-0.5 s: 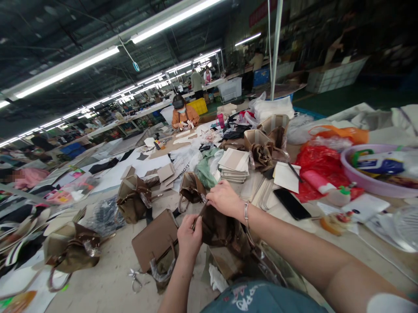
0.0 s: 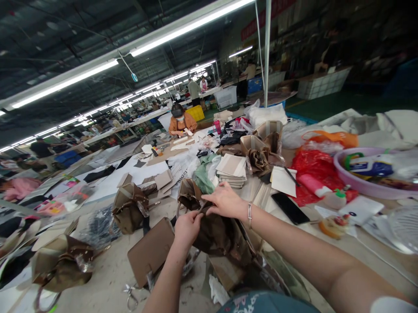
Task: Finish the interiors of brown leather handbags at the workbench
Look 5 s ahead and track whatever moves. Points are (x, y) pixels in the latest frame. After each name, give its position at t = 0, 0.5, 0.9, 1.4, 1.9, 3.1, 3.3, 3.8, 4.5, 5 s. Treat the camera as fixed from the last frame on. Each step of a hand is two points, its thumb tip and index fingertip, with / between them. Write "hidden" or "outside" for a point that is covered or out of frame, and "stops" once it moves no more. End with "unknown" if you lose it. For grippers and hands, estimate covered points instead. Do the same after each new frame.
brown leather handbag: (223, 243) (222, 242) (222, 241) (221, 239) (221, 238) (216, 241) (217, 241) (220, 261) (219, 261) (218, 255)
left hand: (201, 214)/(202, 217) (201, 214)/(202, 220) (202, 216)/(202, 220) (206, 203)/(205, 208) (210, 201)/(208, 197) (209, 197)/(207, 201) (200, 200)/(199, 204) (189, 251)/(183, 261) (211, 235)/(210, 230) (208, 224)/(205, 226)
right hand: (208, 210)/(206, 200) (212, 200)/(213, 199) (211, 200)/(212, 200) (211, 203)/(209, 189) (229, 215)/(226, 195) (235, 258)/(239, 223) (242, 238)/(237, 216) (239, 220)/(232, 221) (224, 232)/(221, 229) (221, 225)/(226, 230)

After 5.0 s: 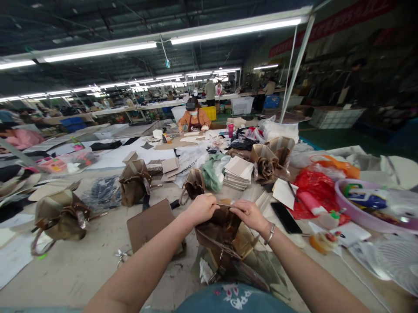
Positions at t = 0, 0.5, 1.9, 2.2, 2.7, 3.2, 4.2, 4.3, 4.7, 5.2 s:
brown leather handbag: (223, 235) (220, 235) (223, 233) (223, 229) (219, 225) stops
left hand: (219, 207)/(215, 209) (217, 204)/(214, 206) (212, 203)/(210, 205) (208, 212)/(207, 193) (201, 204)/(205, 196) (215, 202)/(214, 199) (202, 198)/(205, 194) (201, 198)/(203, 194) (204, 198)/(205, 198) (204, 198)/(203, 200)
right hand: (232, 210)/(234, 216) (224, 209)/(221, 204) (222, 214)/(221, 206) (216, 205)/(220, 207) (222, 205)/(225, 207) (223, 204)/(226, 207) (216, 197)/(221, 201) (216, 197)/(222, 201) (216, 198)/(221, 202) (216, 201)/(215, 198)

